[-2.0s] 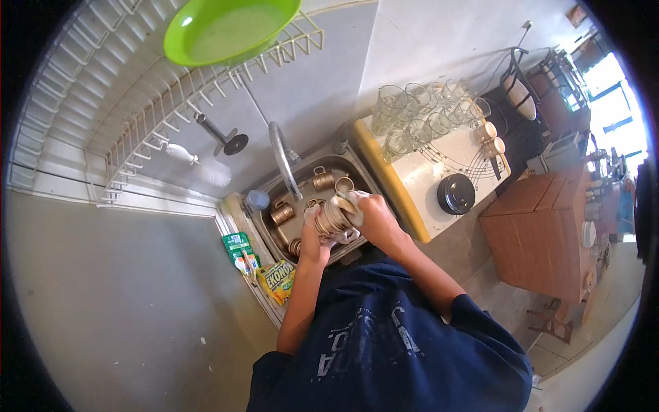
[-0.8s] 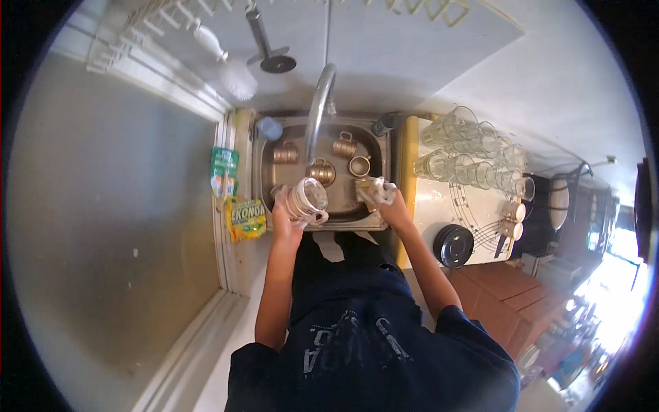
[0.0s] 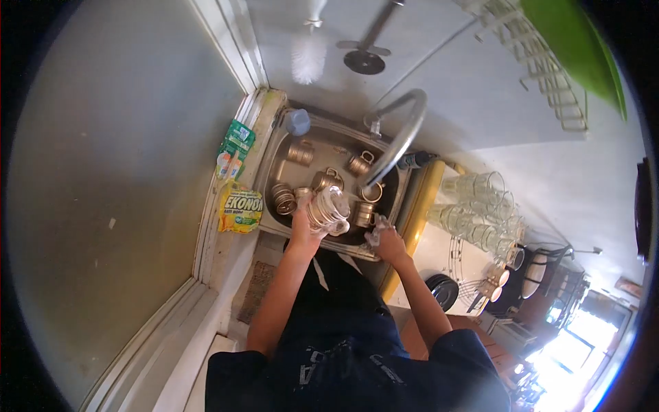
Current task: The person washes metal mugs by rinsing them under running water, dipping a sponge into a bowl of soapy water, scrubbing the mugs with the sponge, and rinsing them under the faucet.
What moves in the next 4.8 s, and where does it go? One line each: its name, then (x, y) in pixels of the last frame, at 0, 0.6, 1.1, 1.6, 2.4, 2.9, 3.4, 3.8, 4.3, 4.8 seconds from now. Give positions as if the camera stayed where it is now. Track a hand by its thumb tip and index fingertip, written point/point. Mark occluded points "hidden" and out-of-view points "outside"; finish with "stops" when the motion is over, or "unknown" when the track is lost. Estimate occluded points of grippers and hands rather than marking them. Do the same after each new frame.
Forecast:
ribbed metal mug: (327, 209) (341, 196) (354, 196) (350, 193) (350, 189) (356, 185) (357, 189) (334, 192) (326, 185) (346, 173)
left hand: (306, 192)/(325, 190) (318, 169)/(339, 173) (331, 167)/(352, 172) (329, 167)/(344, 173) (330, 165)/(344, 170) (337, 162)/(350, 167) (337, 165)/(352, 170) (318, 170)/(332, 174) (312, 170)/(329, 171) (335, 154)/(341, 155)
right hand: (367, 237)/(378, 214) (357, 129)/(359, 132) (351, 130)/(354, 133) (359, 127)/(361, 136) (365, 130)/(363, 135) (365, 149)/(370, 139) (368, 144)/(368, 135) (355, 164)/(352, 159) (331, 169)/(326, 167) (366, 164)/(360, 158)

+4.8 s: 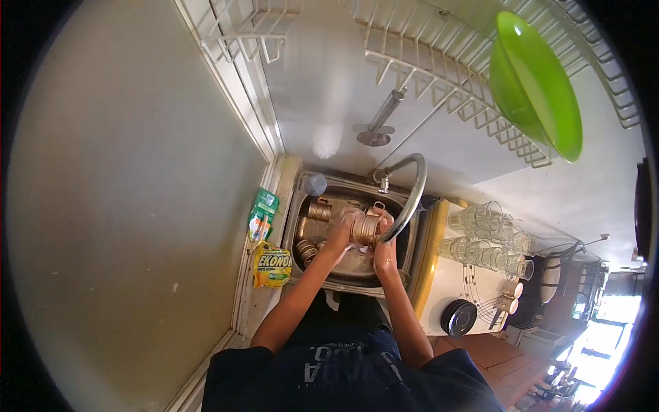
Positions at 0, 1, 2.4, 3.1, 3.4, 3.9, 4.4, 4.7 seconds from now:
ribbed metal mug: (366, 229) (365, 233) (365, 229) (375, 248) (371, 242) (344, 233) (387, 244) (372, 231)
left hand: (355, 213)/(359, 213) (357, 213)/(369, 221) (347, 214)/(369, 213) (375, 224)/(374, 226) (371, 213)/(376, 224) (330, 210)/(359, 213) (384, 218)/(388, 221) (354, 207)/(374, 217)
right hand: (382, 220)/(376, 214) (360, 249)/(374, 239) (352, 239)/(377, 212) (393, 238)/(372, 239) (391, 233)/(371, 238) (356, 217)/(360, 217) (397, 228)/(387, 221) (409, 220)/(388, 214)

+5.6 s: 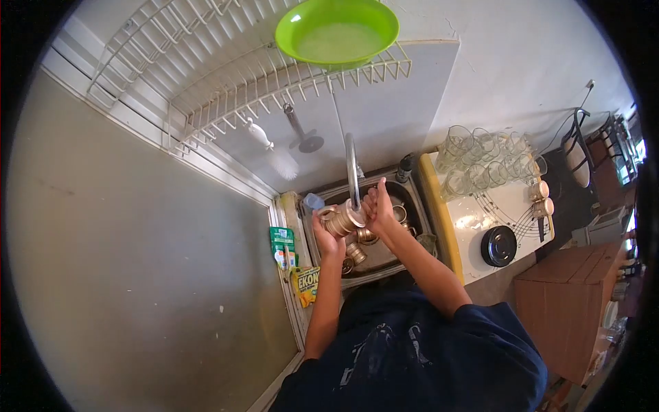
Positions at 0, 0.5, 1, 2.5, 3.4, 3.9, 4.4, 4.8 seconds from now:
ribbed metal mug: (343, 219) (363, 211) (366, 215) (362, 214) (362, 214) (359, 216) (345, 228) (357, 218)
left hand: (311, 213)/(330, 206) (336, 199)/(349, 198) (354, 200)/(360, 197) (347, 200)/(357, 197) (345, 198)/(357, 198) (342, 198)/(352, 199) (331, 210)/(348, 207) (341, 204)/(349, 208)
right hand: (380, 179)/(374, 197) (379, 196)/(366, 197) (374, 205)/(357, 208) (367, 203)/(350, 206) (368, 202)/(350, 204) (369, 204)/(351, 209) (343, 221)/(353, 209) (360, 199)/(353, 203)

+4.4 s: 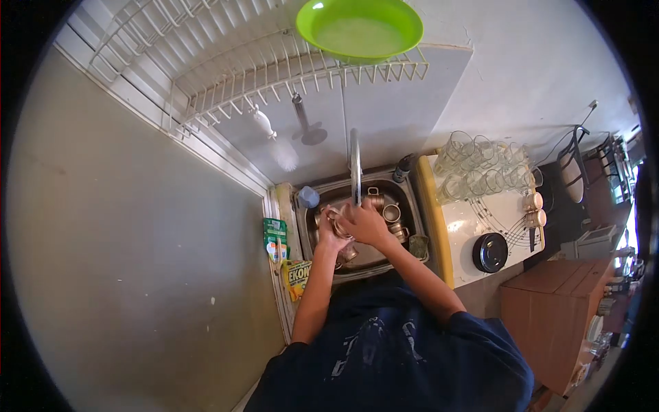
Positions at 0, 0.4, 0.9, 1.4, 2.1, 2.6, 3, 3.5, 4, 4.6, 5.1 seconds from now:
ribbed metal mug: (341, 224) (354, 215) (369, 218) (373, 199) (371, 214) (368, 217) (366, 214) (357, 215) (361, 210) (362, 208) (370, 216)
left hand: (328, 204)/(345, 203) (339, 200)/(347, 204) (370, 196)/(370, 201) (369, 175)/(369, 182) (361, 197)/(364, 198) (346, 205)/(359, 202) (341, 208)/(357, 200) (332, 211)/(352, 197) (337, 202)/(355, 193) (341, 198)/(354, 192) (354, 192)/(368, 195)
right hand: (340, 217)/(351, 206) (358, 196)/(351, 199) (379, 205)/(374, 202) (376, 204)/(384, 179) (377, 221)/(378, 189) (376, 221)/(371, 192) (370, 223)/(368, 190) (363, 229)/(358, 194) (367, 226)/(362, 190) (368, 221)/(365, 187) (390, 187)/(369, 195)

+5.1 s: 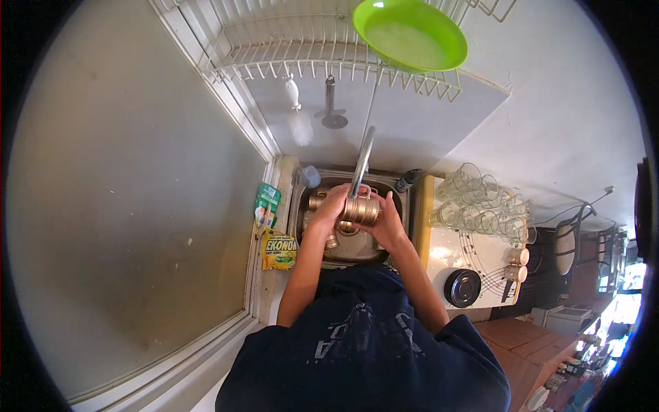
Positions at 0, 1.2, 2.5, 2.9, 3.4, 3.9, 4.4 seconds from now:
ribbed metal mug: (361, 211) (358, 205) (353, 205) (339, 200) (357, 209) (324, 203) (348, 206)
left hand: (355, 184)/(366, 191) (353, 178)/(359, 189) (355, 197)/(342, 188) (331, 189)/(342, 194) (357, 203)/(346, 194) (311, 194)/(331, 192) (344, 199)/(340, 193)
right hand: (389, 191)/(367, 192) (362, 197)/(341, 203) (360, 190)/(348, 192) (348, 193)/(351, 187) (363, 201)/(350, 195) (352, 189)/(341, 190) (365, 192)/(351, 193)

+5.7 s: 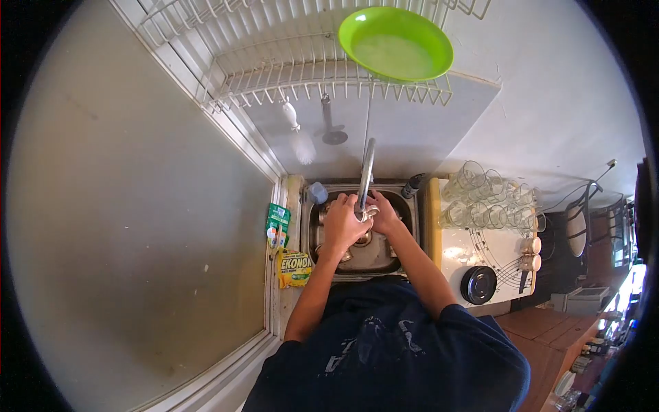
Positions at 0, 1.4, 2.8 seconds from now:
ribbed metal mug: (366, 211) (349, 229) (395, 222)
left hand: (371, 218)/(356, 201) (343, 211)/(352, 216) (377, 262)/(371, 250)
right hand: (372, 190)/(356, 193) (358, 216)/(359, 203) (391, 215)/(399, 210)

